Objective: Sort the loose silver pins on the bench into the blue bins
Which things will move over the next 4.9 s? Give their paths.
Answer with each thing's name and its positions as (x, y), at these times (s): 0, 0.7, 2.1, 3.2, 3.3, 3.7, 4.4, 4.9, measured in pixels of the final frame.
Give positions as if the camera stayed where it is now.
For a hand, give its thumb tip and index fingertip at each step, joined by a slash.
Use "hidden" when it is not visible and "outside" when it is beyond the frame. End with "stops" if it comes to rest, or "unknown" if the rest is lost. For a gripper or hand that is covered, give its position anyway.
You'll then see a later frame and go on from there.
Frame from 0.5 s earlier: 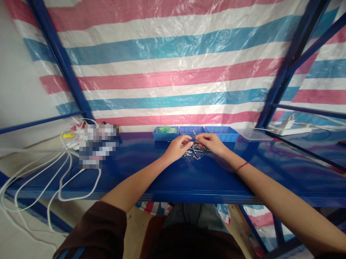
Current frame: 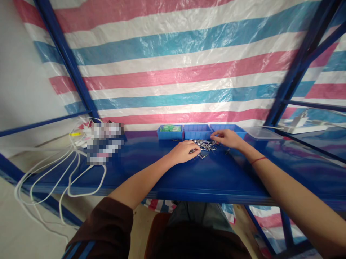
silver pin: hidden hidden hidden (197, 142) (195, 141) (198, 138) (198, 136) (216, 125)
left hand: (199, 152)/(201, 153) (197, 151)/(199, 151) (197, 141)/(198, 140) (197, 142)/(198, 144) (195, 139)/(196, 140) (197, 140)/(197, 142) (197, 140)/(197, 137) (199, 147)/(198, 138)
right hand: (212, 137)/(212, 136) (206, 148)/(203, 151) (202, 135)/(202, 135) (201, 147)/(196, 146) (198, 147)/(195, 147) (200, 136)/(201, 139) (201, 137)/(200, 137) (213, 127)/(213, 133)

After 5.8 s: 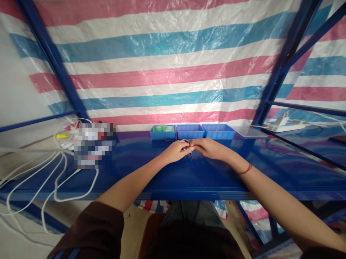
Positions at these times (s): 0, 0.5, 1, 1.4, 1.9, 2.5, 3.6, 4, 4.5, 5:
silver pin: hidden (190, 143) (191, 143) (189, 139) (209, 124) hidden hidden hidden hidden hidden
silver pin: hidden hidden hidden hidden hidden hidden (188, 139) (188, 135) (198, 138) hidden
left hand: (193, 149)/(192, 151) (191, 142)/(190, 147) (194, 146)/(193, 149) (190, 143)/(190, 142) (191, 149)/(193, 148) (190, 155)/(192, 156) (190, 143)/(191, 142) (187, 139)/(187, 137) (186, 142)/(188, 140) (188, 147)/(190, 144)
right hand: (195, 148)/(192, 151) (190, 146)/(192, 145) (190, 142)/(192, 144) (192, 140)/(189, 141) (210, 128)/(210, 132) (200, 137)/(200, 140) (189, 140)/(189, 140) (191, 138)/(191, 141) (200, 139)/(203, 142) (193, 146)/(194, 147)

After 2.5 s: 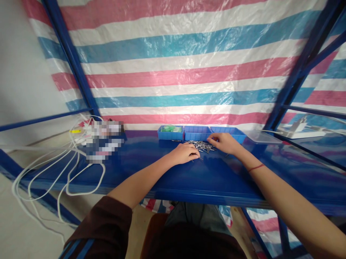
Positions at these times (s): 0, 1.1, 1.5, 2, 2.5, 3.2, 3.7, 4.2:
silver pin: hidden (197, 141) (197, 137) (206, 140) hidden hidden hidden hidden
silver pin: hidden hidden hidden hidden hidden (197, 141) (197, 140) (224, 127)
left hand: (199, 156)/(200, 158) (199, 144)/(200, 144) (196, 141)/(195, 139) (195, 143)/(196, 142) (196, 148)/(198, 146) (198, 145)/(196, 150) (197, 141)/(193, 145) (197, 148)/(197, 149)
right hand: (209, 140)/(208, 142) (199, 141)/(198, 142) (200, 140)/(200, 143) (209, 141)/(212, 144) (201, 148)/(202, 149) (198, 141)/(198, 142) (200, 141)/(198, 142) (226, 129)/(225, 131)

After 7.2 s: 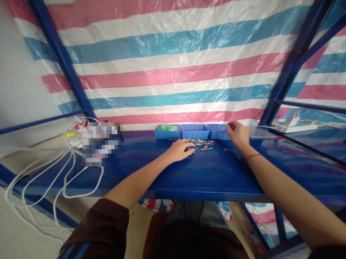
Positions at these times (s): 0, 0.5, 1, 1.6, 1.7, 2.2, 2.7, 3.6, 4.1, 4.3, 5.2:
silver pin: hidden hidden hidden hidden hidden (193, 140) (194, 140) (195, 140) (212, 128) (221, 129) hidden
left hand: (194, 150)/(195, 147) (193, 152)/(194, 153) (193, 153)/(193, 154) (194, 152)/(192, 153) (193, 152)/(193, 152) (191, 143)/(192, 143) (194, 144)/(195, 144) (194, 142)/(192, 142) (194, 144)/(195, 141) (194, 147)/(195, 147) (193, 148)/(194, 145)
right hand: (227, 127)/(226, 126) (201, 143)/(198, 144) (198, 149)/(194, 152) (196, 149)/(195, 151) (196, 149)/(195, 151) (195, 141)/(195, 141) (195, 139)/(194, 140) (198, 141)/(196, 143) (213, 127)/(213, 132) (221, 126)/(222, 129) (199, 143)/(197, 146)

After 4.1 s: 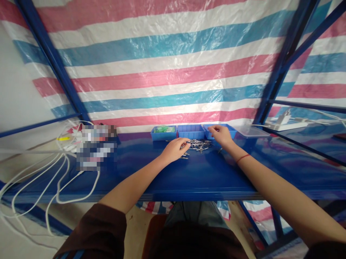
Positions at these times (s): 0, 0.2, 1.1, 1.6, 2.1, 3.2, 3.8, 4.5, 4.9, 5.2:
silver pin: (207, 128) (216, 129) hidden hidden hidden hidden hidden hidden hidden hidden
silver pin: hidden hidden hidden (188, 141) (189, 139) (214, 126) hidden hidden hidden hidden
left hand: (190, 145)/(191, 142) (189, 148)/(191, 148) (189, 149)/(190, 146) (187, 140)/(187, 142) (188, 140)/(188, 139) (191, 154)/(191, 152) (189, 156)/(189, 155) (187, 140)/(189, 140) (186, 139)/(187, 140) (191, 144)/(191, 147)
right hand: (208, 128)/(209, 132) (216, 126)/(217, 130) (194, 144)/(193, 146) (191, 144)/(190, 145) (190, 141)/(190, 143) (216, 128)/(215, 124) (192, 144)/(190, 143) (191, 148)/(187, 149) (195, 139)/(193, 140) (193, 140)/(193, 141)

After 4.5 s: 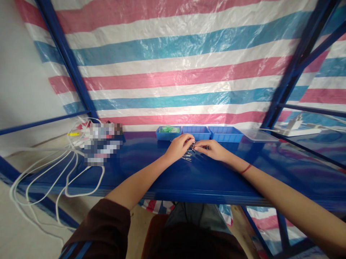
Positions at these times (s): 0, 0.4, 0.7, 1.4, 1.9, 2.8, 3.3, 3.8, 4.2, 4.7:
silver pin: (194, 144) (195, 140) (198, 142) (201, 133) hidden hidden hidden hidden hidden hidden
silver pin: hidden hidden hidden hidden hidden (196, 147) (196, 143) (196, 141) (218, 126) hidden
left hand: (193, 140)/(195, 141) (192, 140)/(193, 141) (197, 145)/(196, 148) (196, 145)/(194, 140) (196, 154)/(193, 148) (196, 150)/(197, 149) (196, 146)/(197, 147) (195, 144)/(194, 144) (196, 153)/(195, 143) (190, 143)/(191, 132)
right hand: (196, 149)/(193, 150) (202, 140)/(199, 141) (200, 141)/(199, 142) (207, 135)/(204, 136) (208, 145)/(207, 144) (197, 147)/(198, 148) (198, 144)/(197, 145) (199, 144)/(197, 143) (219, 130)/(219, 133) (193, 156)/(189, 149)

